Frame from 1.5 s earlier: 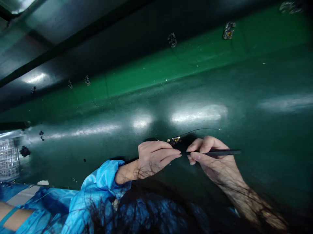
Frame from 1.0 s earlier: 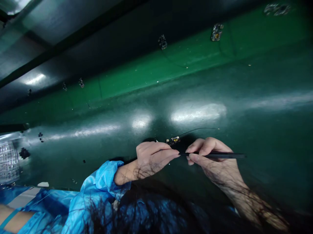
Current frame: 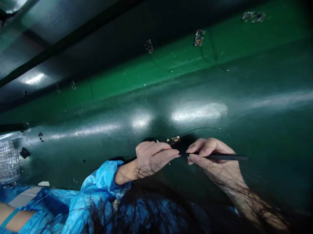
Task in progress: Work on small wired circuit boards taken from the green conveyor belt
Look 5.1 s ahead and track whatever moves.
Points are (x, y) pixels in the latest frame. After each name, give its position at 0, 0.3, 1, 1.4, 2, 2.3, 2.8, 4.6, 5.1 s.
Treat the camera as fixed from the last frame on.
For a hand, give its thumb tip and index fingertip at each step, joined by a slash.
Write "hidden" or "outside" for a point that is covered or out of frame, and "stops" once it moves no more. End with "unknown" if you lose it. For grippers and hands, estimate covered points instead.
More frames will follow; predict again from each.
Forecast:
black tweezers: (215, 157) (214, 156) (212, 149) (206, 149) (205, 149) (205, 149) (205, 149) hidden hidden
small wired circuit board: (174, 140) (174, 140) (174, 140) (170, 140) (170, 138) (170, 137) (170, 136) (101, 31) (101, 31)
small wired circuit board: (199, 38) (199, 38) (199, 38) (199, 38) (199, 38) (199, 38) (199, 38) (199, 38) (116, 73)
white sticker sheet with black dots: hidden hidden hidden (136, 150) (137, 149) (137, 149) (136, 151) (117, 65) (114, 98)
left hand: (177, 156)/(177, 153) (177, 155)/(176, 154) (164, 150)/(167, 151) (163, 148)/(173, 145) (163, 147)/(173, 146) (163, 147)/(173, 145) (163, 148)/(172, 144) (123, 46)/(118, 48) (122, 77)/(121, 82)
right hand: (192, 158)/(202, 158) (192, 158)/(202, 157) (188, 146)/(197, 149) (183, 145)/(191, 148) (181, 145)/(188, 147) stops

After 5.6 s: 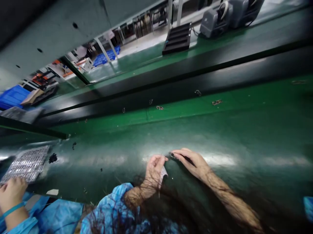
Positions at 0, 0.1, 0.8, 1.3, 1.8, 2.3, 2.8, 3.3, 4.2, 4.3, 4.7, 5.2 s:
black tweezers: (186, 159) (184, 164) (197, 175) (198, 165) (207, 167) (205, 163) (208, 166) (203, 165) (198, 164) stops
small wired circuit board: (172, 155) (171, 161) (173, 159) (175, 159) (175, 159) (175, 159) (175, 159) (179, 160) (176, 158) stops
white sticker sheet with black dots: (162, 175) (157, 176) (171, 165) (173, 166) (174, 164) (175, 164) (175, 167) hidden hidden hidden hidden hidden
left hand: (162, 158)/(164, 161) (161, 159)/(161, 162) (174, 162)/(173, 158) (176, 162)/(178, 164) (178, 164)/(177, 163) (177, 163)/(179, 164) (179, 165)/(178, 164) (177, 167)/(177, 162) (172, 162)/(175, 165) stops
right hand: (174, 156)/(171, 155) (172, 159)/(171, 159) (178, 165)/(175, 160) (199, 169)/(187, 157) (190, 165)/(194, 169) (198, 160)/(194, 168) (191, 165)/(197, 167) (186, 161)/(193, 166) (182, 161)/(186, 164) stops

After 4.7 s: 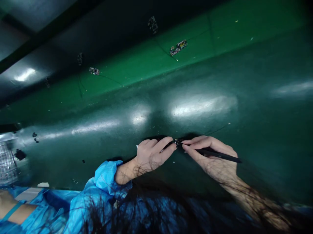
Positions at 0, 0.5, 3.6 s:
black tweezers: (212, 153) (211, 153) (248, 172)
small wired circuit board: (177, 142) (178, 142) outside
small wired circuit board: (179, 48) (179, 48) (177, 150)
left hand: (169, 145)/(174, 146) (171, 146)/(174, 146) (181, 156)/(180, 149)
right hand: (185, 147)/(191, 150) (186, 147)/(191, 151) (227, 157)/(222, 156)

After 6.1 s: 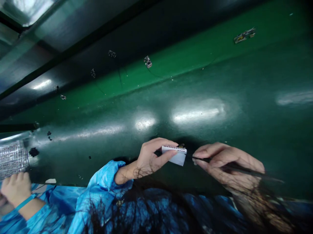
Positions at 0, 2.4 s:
black tweezers: (234, 168) (208, 159)
right hand: (201, 165)/(213, 169) (188, 154)/(192, 158)

